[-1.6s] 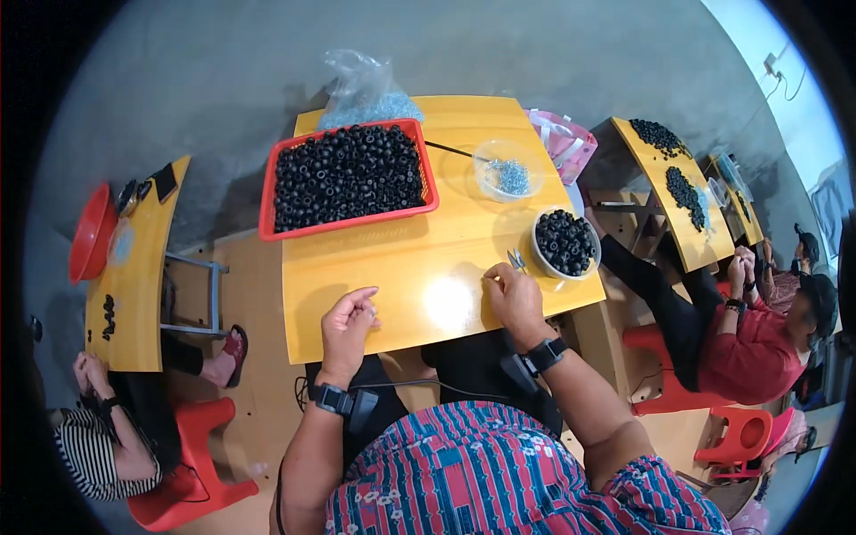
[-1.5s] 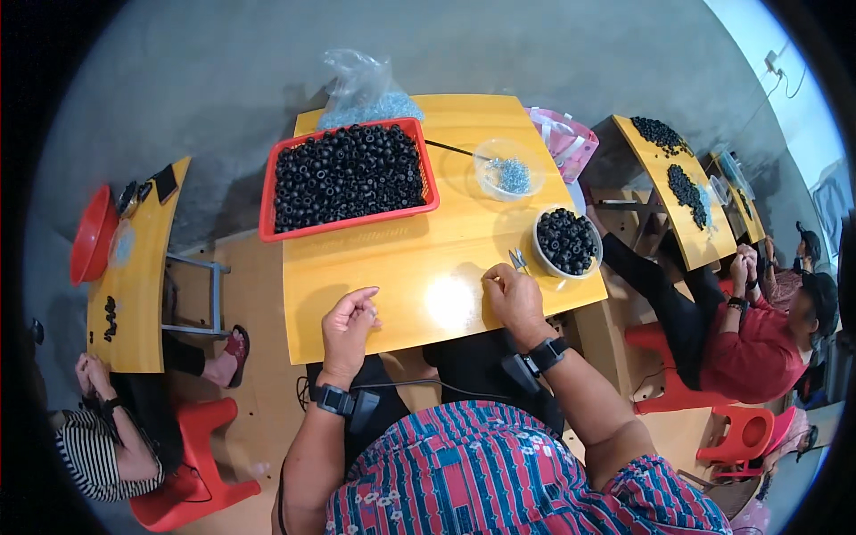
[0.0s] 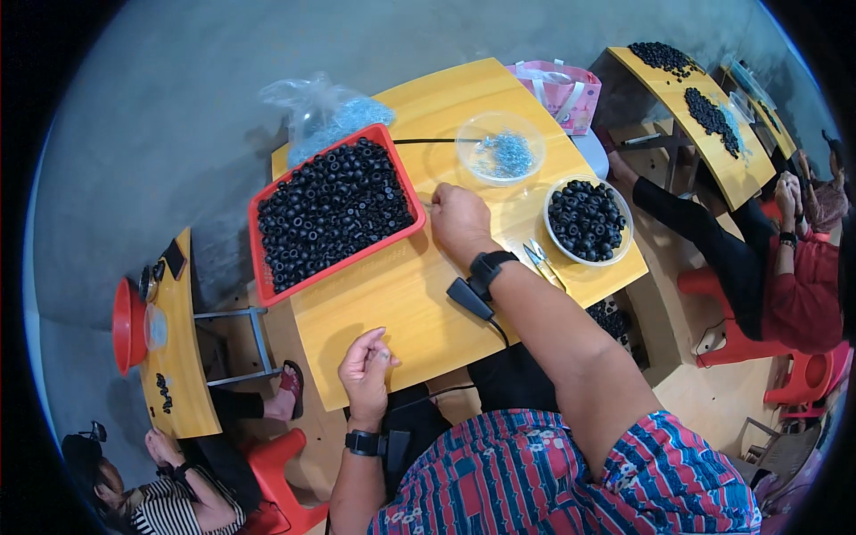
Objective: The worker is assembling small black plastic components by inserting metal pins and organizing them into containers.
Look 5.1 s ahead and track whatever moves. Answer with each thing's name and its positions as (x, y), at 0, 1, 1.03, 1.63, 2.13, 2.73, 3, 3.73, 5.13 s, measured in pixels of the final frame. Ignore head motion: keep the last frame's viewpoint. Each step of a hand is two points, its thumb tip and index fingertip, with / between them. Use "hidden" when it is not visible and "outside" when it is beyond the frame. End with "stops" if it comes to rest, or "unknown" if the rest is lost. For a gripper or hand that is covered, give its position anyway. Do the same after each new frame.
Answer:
small tangle of metal pins: (428, 205) (502, 310) (502, 310) (502, 310) (488, 311) (478, 310) (469, 307) stops
left hand: (385, 349)/(382, 331) (387, 343)/(386, 325) (386, 343)/(385, 324) (459, 358)/(463, 335) (479, 329)/(483, 311) (475, 335)/(473, 320) (464, 334)/(462, 321) (454, 330)/(454, 321) (456, 333)/(453, 324)
right hand: (439, 204)/(440, 206) (494, 256)/(486, 255) (498, 257)/(490, 256) (509, 316)/(500, 307) (504, 312)/(501, 309) (490, 318)/(488, 312) (475, 318)/(473, 315) (472, 324)/(465, 308) (469, 326)/(459, 305)

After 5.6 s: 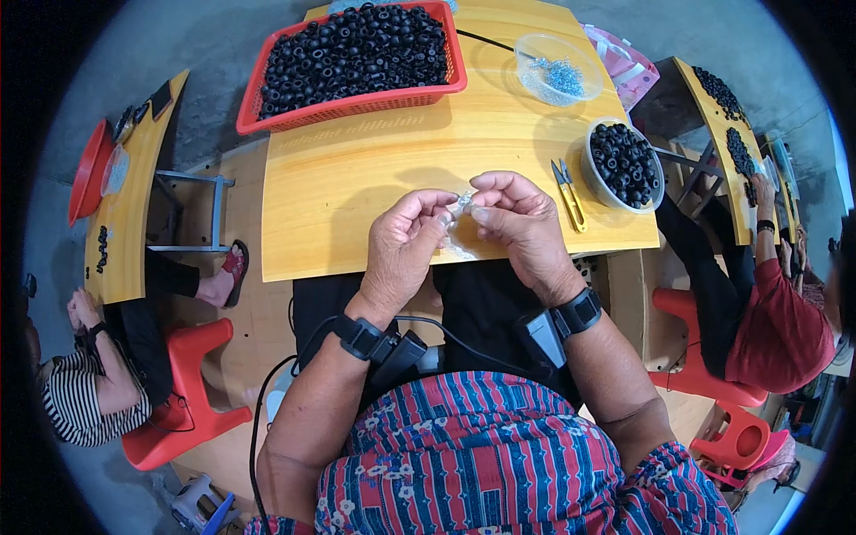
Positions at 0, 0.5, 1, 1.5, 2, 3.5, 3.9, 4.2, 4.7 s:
left hand: (444, 215)/(453, 201) (443, 216)/(449, 192) (448, 218)/(451, 206) (447, 215)/(448, 209) (447, 214)/(448, 210) (445, 221)/(440, 214) (440, 215)/(433, 201) stops
right hand: (476, 210)/(472, 186) (478, 202)/(475, 174) (469, 215)/(462, 186) (466, 218)/(461, 190) (463, 220)/(457, 192) (464, 225)/(458, 187) (463, 225)/(457, 189) (458, 227)/(453, 203) (468, 218)/(458, 206)

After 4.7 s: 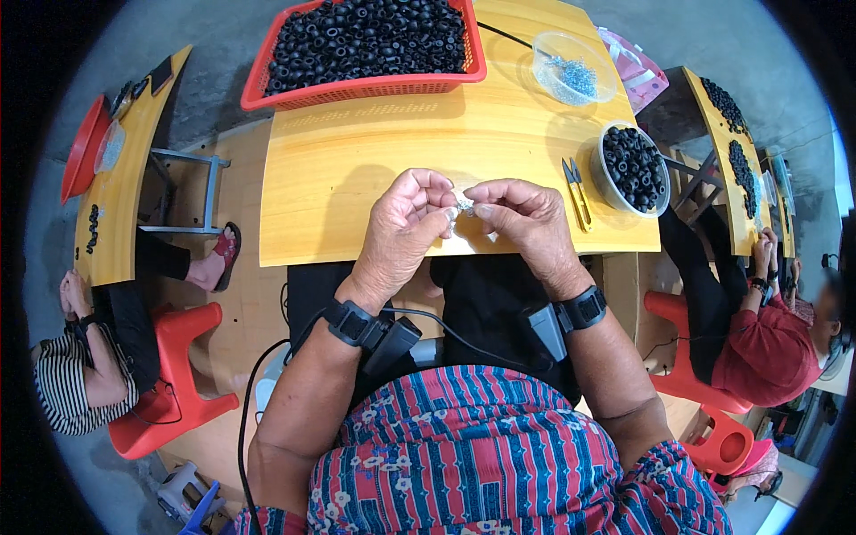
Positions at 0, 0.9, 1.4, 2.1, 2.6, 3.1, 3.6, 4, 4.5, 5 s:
red basket of black plastic parts: (366, 47) (366, 47) (366, 47) (366, 47) (366, 47) (366, 47) (362, 44) (359, 73) (344, 124) (314, 122)
left hand: (446, 211)/(450, 190) (451, 208)/(448, 187) (448, 212)/(445, 184) (392, 324)/(399, 316) (399, 289)/(408, 278) (410, 250)/(419, 230) (396, 226)/(399, 192) (362, 204)/(354, 146) (352, 227)/(368, 207) (324, 220)/(335, 203)
right hand: (479, 211)/(469, 198) (475, 212)/(468, 198) (482, 206)/(483, 202) (527, 238)/(516, 218) (515, 218)/(512, 213) (470, 111)/(486, 88) (440, 78)/(446, 70) (433, 136)/(447, 111) (436, 190)/(452, 146) (410, 168)/(427, 126)

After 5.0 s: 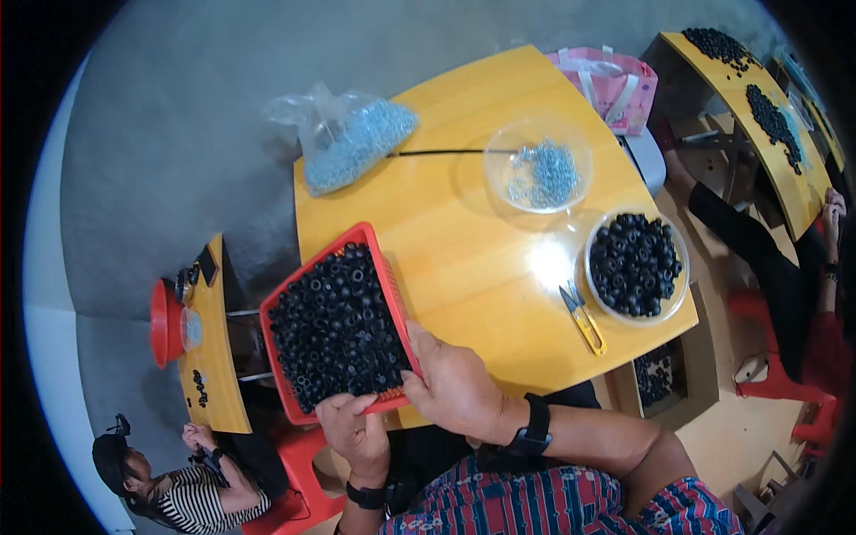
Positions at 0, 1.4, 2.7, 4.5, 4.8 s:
red basket of black plastic parts: (337, 328) (363, 317) (383, 308) (366, 313) (369, 322)
left hand: (371, 409)/(372, 401) (402, 393)/(407, 383) (404, 454)/(400, 447) (412, 429)/(402, 416) (404, 426)/(395, 414)
right hand: (410, 372)/(415, 321) (450, 347)/(451, 299) (505, 329)/(504, 323) (483, 350)/(483, 334) (483, 346)/(483, 331)

